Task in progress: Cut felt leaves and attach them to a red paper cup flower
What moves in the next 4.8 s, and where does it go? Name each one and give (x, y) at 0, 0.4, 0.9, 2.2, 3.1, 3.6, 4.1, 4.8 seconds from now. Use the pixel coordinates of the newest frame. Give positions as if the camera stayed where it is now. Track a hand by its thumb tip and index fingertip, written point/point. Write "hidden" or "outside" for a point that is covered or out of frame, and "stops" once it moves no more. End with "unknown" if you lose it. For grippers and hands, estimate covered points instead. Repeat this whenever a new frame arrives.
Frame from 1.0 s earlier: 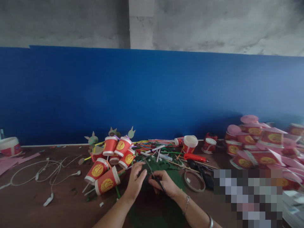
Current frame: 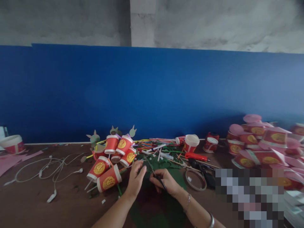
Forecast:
left hand: (146, 166)/(147, 169) (144, 163)/(145, 167) (146, 165)/(148, 172) (146, 166)/(146, 175) (147, 165)/(147, 175) (146, 165)/(145, 175) (145, 164)/(146, 171) (147, 165)/(146, 174)

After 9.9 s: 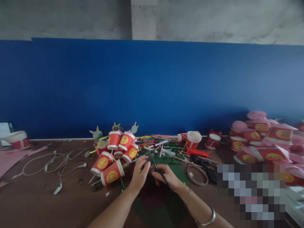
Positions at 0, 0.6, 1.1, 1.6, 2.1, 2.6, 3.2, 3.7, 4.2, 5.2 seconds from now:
left hand: (149, 163)/(151, 169) (149, 162)/(150, 169) (149, 161)/(151, 164) (147, 161)/(150, 162) (148, 161)/(150, 161) (147, 161)/(149, 161) (147, 161)/(149, 161) (148, 162)/(150, 164) (147, 161)/(150, 165) (148, 162)/(150, 168)

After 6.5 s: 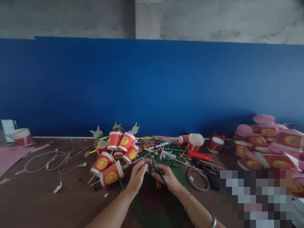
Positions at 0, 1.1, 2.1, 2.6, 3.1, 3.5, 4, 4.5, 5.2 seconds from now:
black-handled scissors: (157, 170) (158, 168) (165, 166) (157, 175) (156, 172) stops
left hand: (148, 164)/(151, 162) (142, 170)/(144, 165) (150, 166)/(149, 170) (142, 161)/(141, 166) (148, 164)/(149, 162) (149, 165)/(150, 165) (148, 165)/(148, 162) (149, 165)/(148, 161) (151, 166)/(151, 163)
right hand: (151, 175)/(149, 172) (158, 172)/(156, 164) (156, 166)/(159, 160) (151, 177)/(150, 172) (150, 178)/(148, 175) (150, 176)/(149, 176) (150, 177)/(151, 178) stops

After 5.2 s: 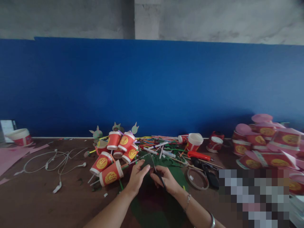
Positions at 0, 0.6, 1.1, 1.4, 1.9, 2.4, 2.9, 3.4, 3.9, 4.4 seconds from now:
left hand: (150, 165)/(150, 163) (148, 165)/(147, 161) (147, 163)/(147, 168) (148, 163)/(148, 169) (148, 163)/(147, 170) (147, 162)/(146, 169) (147, 162)/(146, 169) (145, 161)/(146, 167) (148, 163)/(147, 173) (149, 163)/(148, 173)

